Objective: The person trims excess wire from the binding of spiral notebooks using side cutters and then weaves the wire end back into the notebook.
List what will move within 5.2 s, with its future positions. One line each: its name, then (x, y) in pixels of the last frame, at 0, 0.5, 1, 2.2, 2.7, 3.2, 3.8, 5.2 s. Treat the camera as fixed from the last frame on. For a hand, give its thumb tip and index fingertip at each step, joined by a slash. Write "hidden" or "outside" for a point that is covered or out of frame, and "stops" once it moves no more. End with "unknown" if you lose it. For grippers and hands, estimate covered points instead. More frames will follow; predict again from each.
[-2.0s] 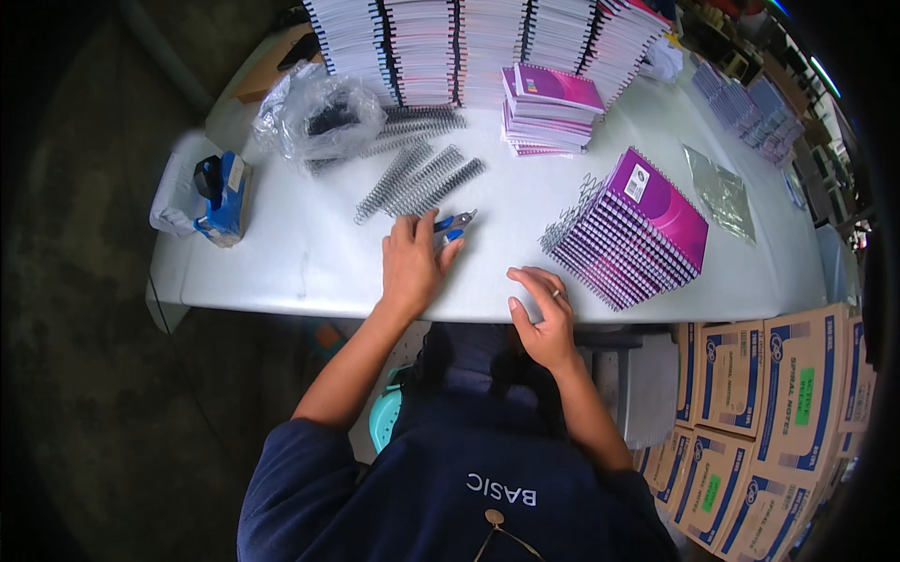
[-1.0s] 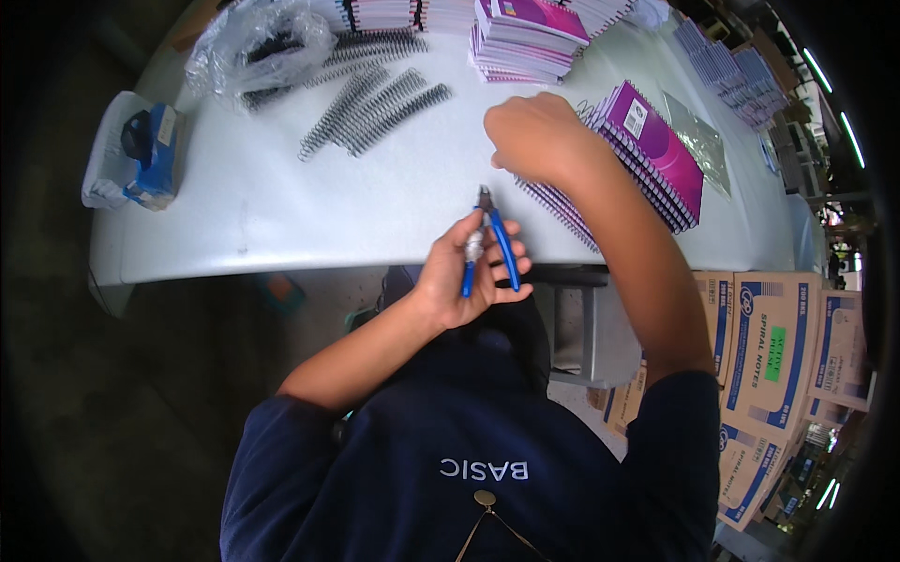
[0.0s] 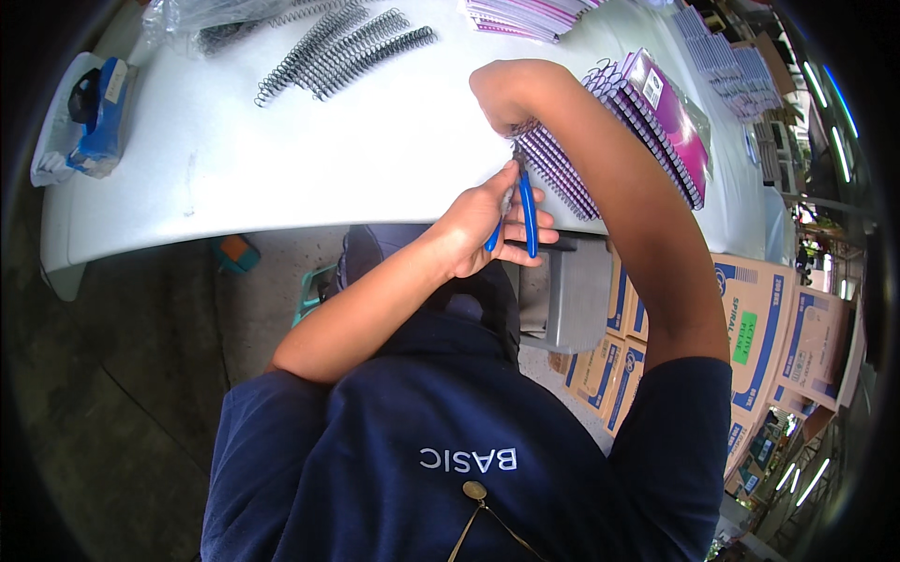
blue-handled side cutters: (517, 201) (518, 204) (512, 199) (517, 192) (517, 190) (527, 190) (540, 197) (560, 185)
left hand: (506, 160)/(542, 197) (511, 160)/(540, 201) (508, 154)/(536, 198) (516, 157)/(537, 196) (518, 157)/(539, 198) (523, 152)/(545, 195) (536, 156)/(559, 200) (558, 144)/(580, 187)
right hand: (516, 125)/(512, 116) (515, 124)/(510, 124) (515, 126)/(504, 124) (528, 122)/(520, 118) (526, 117)/(518, 116) (540, 113)/(530, 106) (540, 111)/(529, 102) (579, 108)/(572, 95)

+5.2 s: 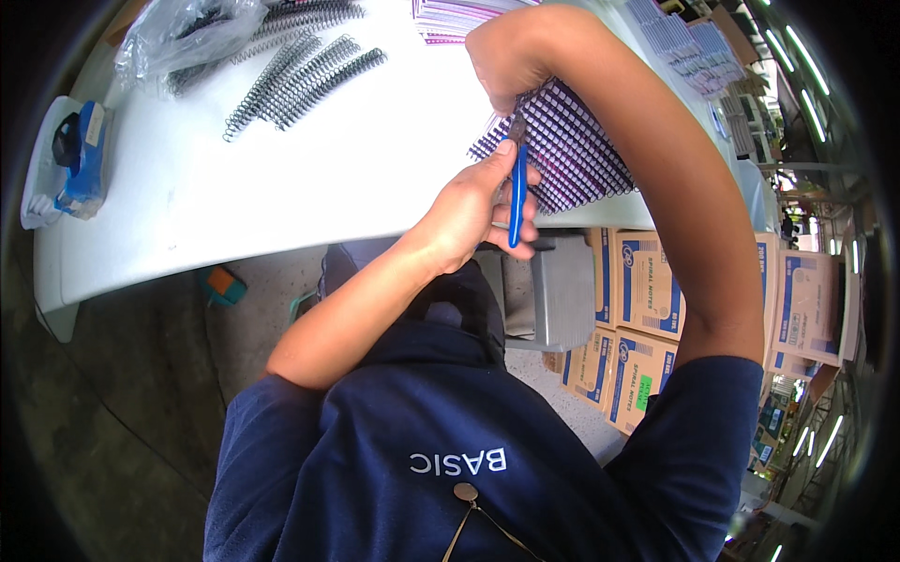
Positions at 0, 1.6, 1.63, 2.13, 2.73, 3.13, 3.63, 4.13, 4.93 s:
blue-handled side cutters: (515, 181) (518, 177) (519, 177) (512, 176) (522, 182) (526, 173) (538, 163) (540, 159) (544, 152)
left hand: (506, 142)/(536, 182) (506, 140)/(540, 175) (506, 139)/(540, 174) (502, 140)/(530, 180) (509, 132)/(544, 176) (498, 124)/(542, 169) (501, 109)/(556, 156) (501, 107)/(547, 151) (504, 95)/(547, 145)
right hand: (523, 104)/(517, 93) (506, 109)/(497, 96) (505, 108)/(496, 96) (502, 98)/(491, 92) (499, 88)/(487, 87) (488, 91)/(479, 83) (462, 87)/(451, 75) (449, 78)/(438, 66) (444, 70)/(431, 59)

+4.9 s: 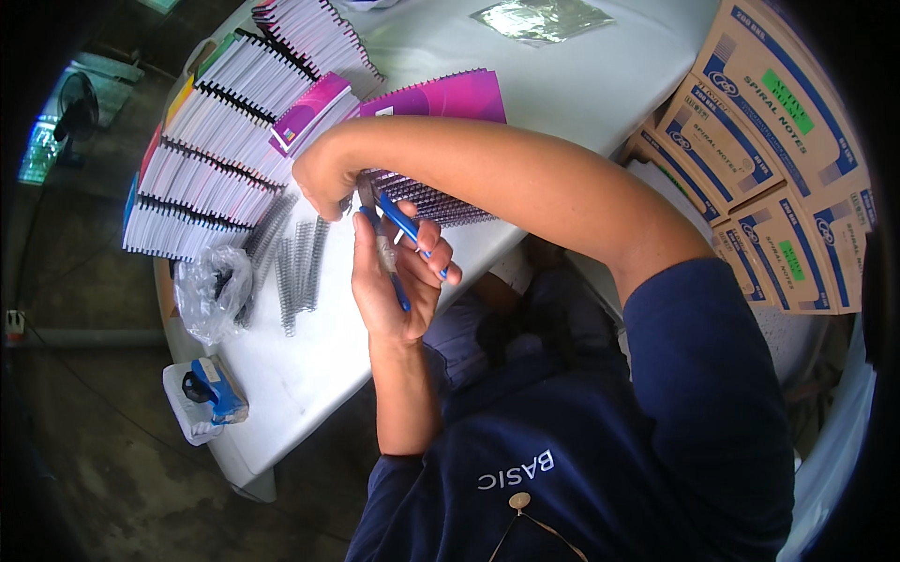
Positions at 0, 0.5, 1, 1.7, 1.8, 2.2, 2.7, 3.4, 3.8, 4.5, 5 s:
blue-handled side cutters: (390, 235) (388, 239) (386, 249) (378, 258) (358, 261) (311, 324) (311, 324) (329, 299) (287, 303) (361, 256) (356, 268)
bunch of black wire offcuts: hidden hidden hidden (347, 197) (334, 190) (311, 303) (204, 291) hidden hidden hidden hidden
left hand: (350, 220)/(409, 210) (347, 219)/(413, 206) (344, 224)/(411, 218) (356, 246)/(399, 237) (371, 262)/(361, 257) (309, 313)/(322, 278) (191, 302)/(212, 260) (360, 300)/(328, 291) (296, 294)/(303, 293) (367, 226)/(430, 217) (359, 234)/(426, 213)
right hand: (342, 211)/(335, 207) (339, 210)/(334, 205) (338, 211)/(333, 206) (332, 205)/(335, 199) (314, 198)/(316, 195) (295, 321)/(290, 303) (395, 302)/(377, 282) (404, 163)/(398, 129) (402, 167)/(398, 134) (401, 164)/(398, 135) (412, 167)/(399, 134)

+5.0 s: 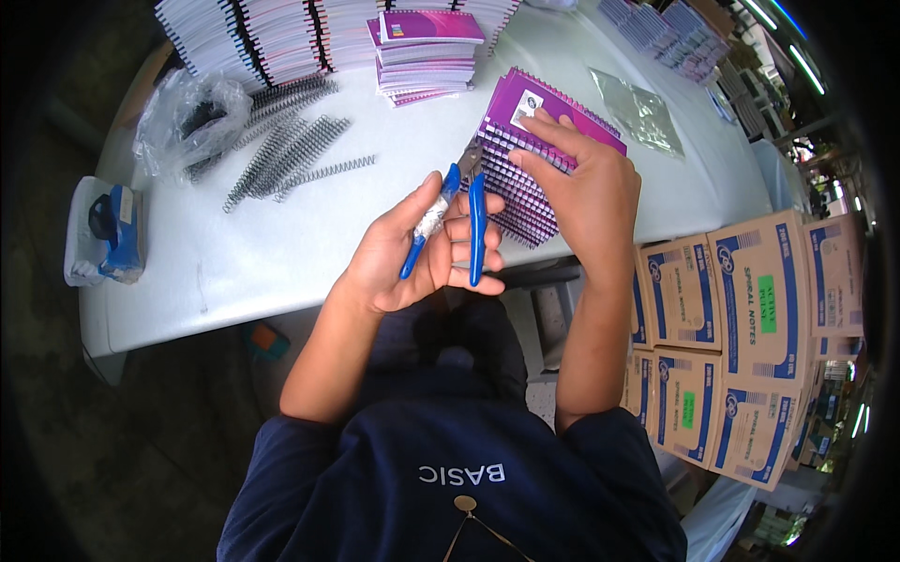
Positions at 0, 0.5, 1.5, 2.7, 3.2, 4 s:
blue-handled side cutters: (456, 208) (470, 201) (453, 227) (442, 232) (443, 233) (440, 218)
left hand: (428, 170)/(505, 202) (450, 188)/(480, 202) (449, 194)/(485, 216) (422, 195)/(487, 219) (434, 202)/(476, 229) (446, 218)/(454, 234)
right hand: (521, 155)/(532, 122) (519, 166)/(532, 121) (521, 178)/(533, 115) (515, 185)/(525, 110) (506, 189)/(517, 103) (501, 188)/(493, 101)

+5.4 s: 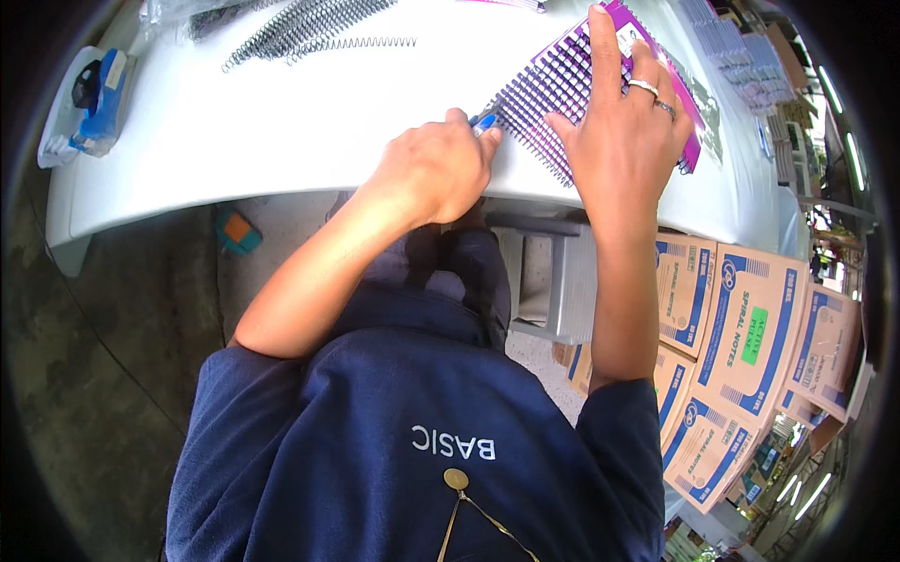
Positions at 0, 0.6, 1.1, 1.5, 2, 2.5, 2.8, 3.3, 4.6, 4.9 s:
blue-handled side cutters: (482, 122) (463, 148) (465, 153) (474, 123) (461, 149) (477, 124) (466, 107) (455, 142) hidden (331, 52)
stack of purple spiral notebooks: (584, 91) (584, 91) (584, 91) (584, 91) (584, 91) (584, 91) (584, 91) (584, 91) (559, 39) (603, 87)
left hand: (496, 129)/(455, 136) (463, 109)/(491, 154) (455, 107)/(501, 157) (484, 123)/(458, 140) (457, 105)/(489, 153) (486, 137)/(455, 145) (423, 64)/(427, 51) (439, 128)/(437, 107) outside/(560, 2) (638, 41)/(592, 30)
right hand: (575, 116)/(608, 22) (573, 114)/(607, 24) (567, 109)/(604, 17) (572, 108)/(605, 20) (574, 105)/(604, 18) (566, 106)/(604, 18) (629, 102)/(753, 79) (462, 199)/(491, 160) (677, 102)/(579, 72) (677, 107)/(616, 65)

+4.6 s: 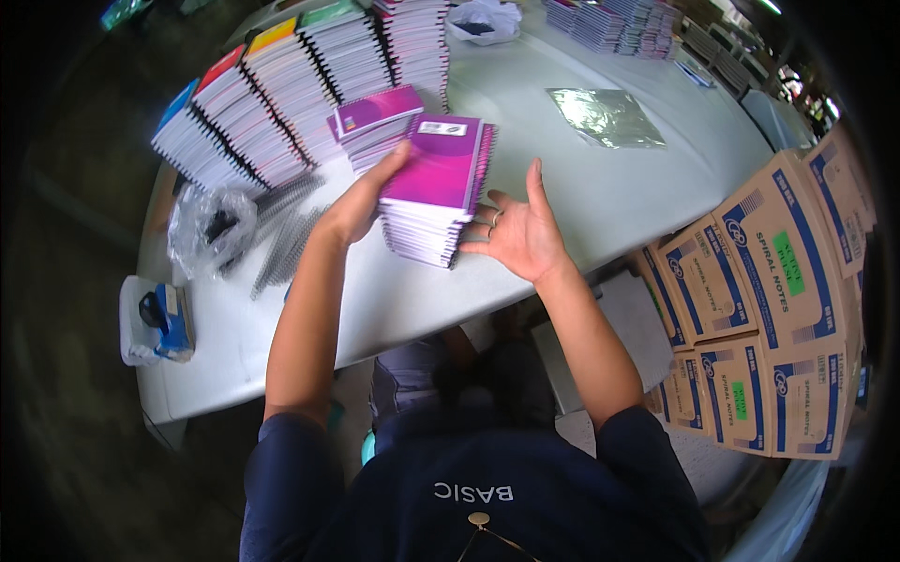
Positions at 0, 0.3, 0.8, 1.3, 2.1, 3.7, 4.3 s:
stack of purple spiral notebooks: (435, 187) (482, 200) (545, 205) (588, 203) (580, 194) (571, 190) (547, 158)
left hand: (401, 138)/(425, 152) (467, 154)/(459, 153) (541, 180)/(470, 151) (568, 263)/(531, 151) (548, 265)/(592, 194) (579, 239)/(512, 155) (545, 189)/(505, 143)
right hand: (539, 161)/(480, 187) (541, 166)/(490, 168) (599, 211)/(556, 185) (599, 254)/(622, 162) (631, 163)/(567, 174) (589, 223)/(570, 173) (570, 142)/(561, 150)

